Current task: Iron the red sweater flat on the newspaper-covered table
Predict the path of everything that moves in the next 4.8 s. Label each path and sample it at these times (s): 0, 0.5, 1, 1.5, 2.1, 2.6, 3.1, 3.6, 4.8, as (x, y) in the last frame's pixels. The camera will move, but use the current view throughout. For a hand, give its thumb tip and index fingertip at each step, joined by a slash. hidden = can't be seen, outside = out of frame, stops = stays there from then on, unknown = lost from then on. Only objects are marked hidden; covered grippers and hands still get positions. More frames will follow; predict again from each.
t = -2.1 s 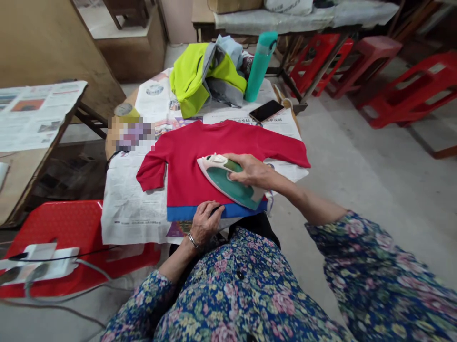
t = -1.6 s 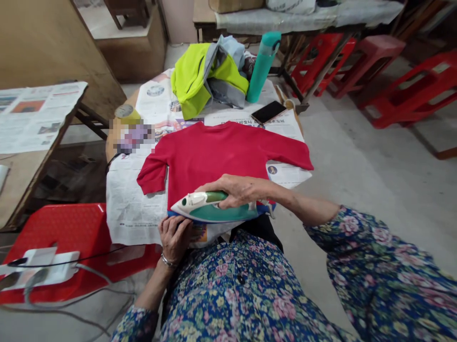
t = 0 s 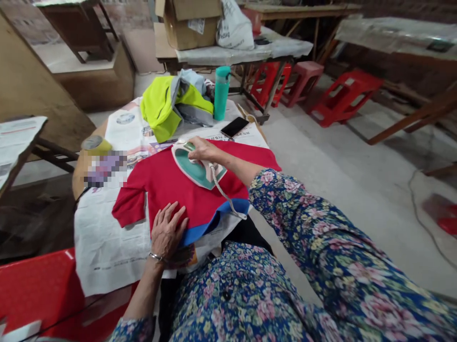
green and white steam iron: (196, 165) (256, 164) (286, 169) (247, 208) (242, 207) (216, 190) (201, 220) (218, 169) (221, 167)
left hand: (182, 218)/(185, 208) (220, 208)/(218, 192) (239, 226)/(252, 211) (221, 231)/(225, 222) (201, 236)/(197, 226) (190, 242)/(192, 241) (174, 239)/(176, 237) (174, 239)/(178, 238) (179, 198)/(176, 192)
right hand: (190, 159)/(185, 156) (254, 156)/(250, 152) (284, 162)/(278, 156) (251, 205)/(235, 187) (243, 206)/(223, 188) (216, 188)/(204, 174) (204, 218)/(182, 207) (212, 163)/(207, 156) (219, 162)/(213, 156)

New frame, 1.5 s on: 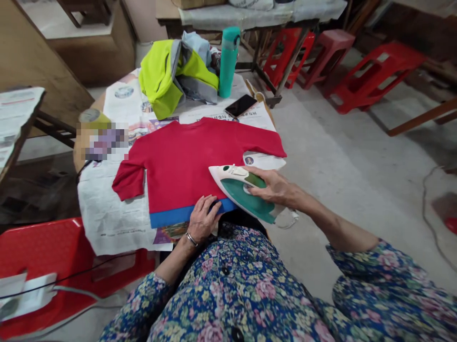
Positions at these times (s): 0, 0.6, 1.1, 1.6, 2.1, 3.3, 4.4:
green and white steam iron: (244, 191) (239, 189) (214, 172) (197, 199) (218, 151) (221, 148) hidden
left hand: (217, 212)/(222, 204) (198, 215)/(194, 206) (186, 221)/(189, 220) (171, 216)/(174, 215) (172, 216)/(175, 216) (178, 179)/(175, 173) (162, 137)/(164, 132)
right hand: (248, 188)/(234, 170) (240, 188)/(221, 170) (214, 169)/(203, 155) (200, 198)/(179, 187) (212, 144)/(207, 137) (219, 143)/(213, 137) unknown

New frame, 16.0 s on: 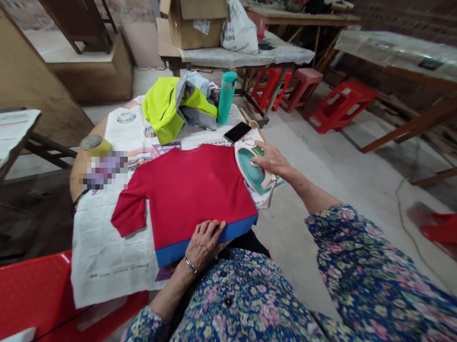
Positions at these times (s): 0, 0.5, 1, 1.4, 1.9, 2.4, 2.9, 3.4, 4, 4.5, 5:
green and white steam iron: (254, 166) (199, 160) (231, 184) (262, 207) (226, 197) (200, 180) (221, 186) (215, 194) (262, 183) (204, 185) (200, 196)
left hand: (220, 239)/(225, 222) (223, 241)/(225, 223) (221, 239)/(225, 222) (221, 239)/(224, 222) (224, 243)/(227, 232) (224, 243)/(228, 231) (207, 220)/(207, 213) (145, 178)/(143, 175) (143, 182)/(141, 175) (223, 242)/(230, 224) (228, 243)/(234, 228)
right hand: (252, 160)/(245, 148) (198, 158)/(178, 151) unknown

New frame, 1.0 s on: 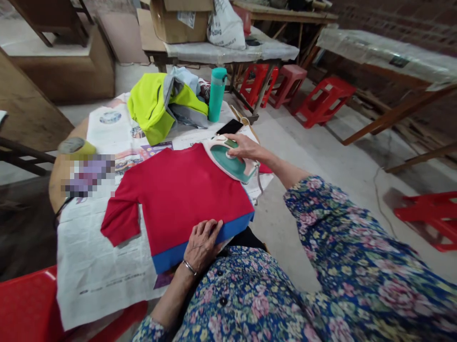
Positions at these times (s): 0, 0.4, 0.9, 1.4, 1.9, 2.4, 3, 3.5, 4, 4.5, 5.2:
green and white steam iron: (226, 183) (258, 203) (222, 196) (195, 181) (216, 186) (211, 194) (256, 180) (199, 185) (196, 197) (191, 211) (193, 233)
left hand: (218, 239)/(222, 221) (218, 238)/(221, 221) (222, 242)/(225, 231) (222, 242)/(226, 230) (204, 220)/(204, 213) (136, 182)/(133, 178) (134, 186)/(131, 179) (221, 242)/(227, 223) (226, 242)/(231, 227) (225, 240)/(227, 237) (151, 195)/(163, 199)

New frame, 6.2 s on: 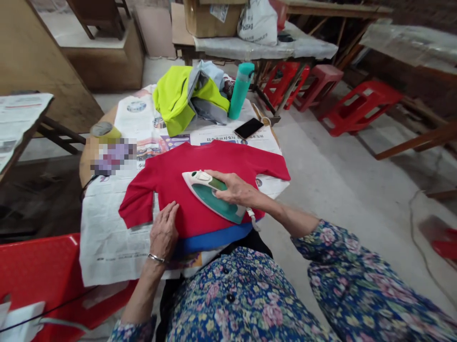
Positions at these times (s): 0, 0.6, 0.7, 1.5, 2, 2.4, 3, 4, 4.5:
green and white steam iron: (216, 195) (223, 218) (229, 195) (214, 162) (239, 157) (217, 165) (223, 168) (230, 199) (234, 217)
left hand: (171, 221)/(178, 202) (173, 209)/(173, 197) (180, 212)/(178, 202) (206, 219)/(206, 202) (206, 219)/(206, 202) (207, 220)/(207, 203) (208, 220)/(207, 204) (192, 222)/(194, 225) (176, 217)/(178, 212)
right hand: (218, 195)/(199, 174) (228, 220)/(204, 200) (226, 195)/(214, 172) (207, 153)/(205, 144) (233, 149)/(227, 140) (214, 159)/(205, 149) (219, 162)/(210, 147) unknown

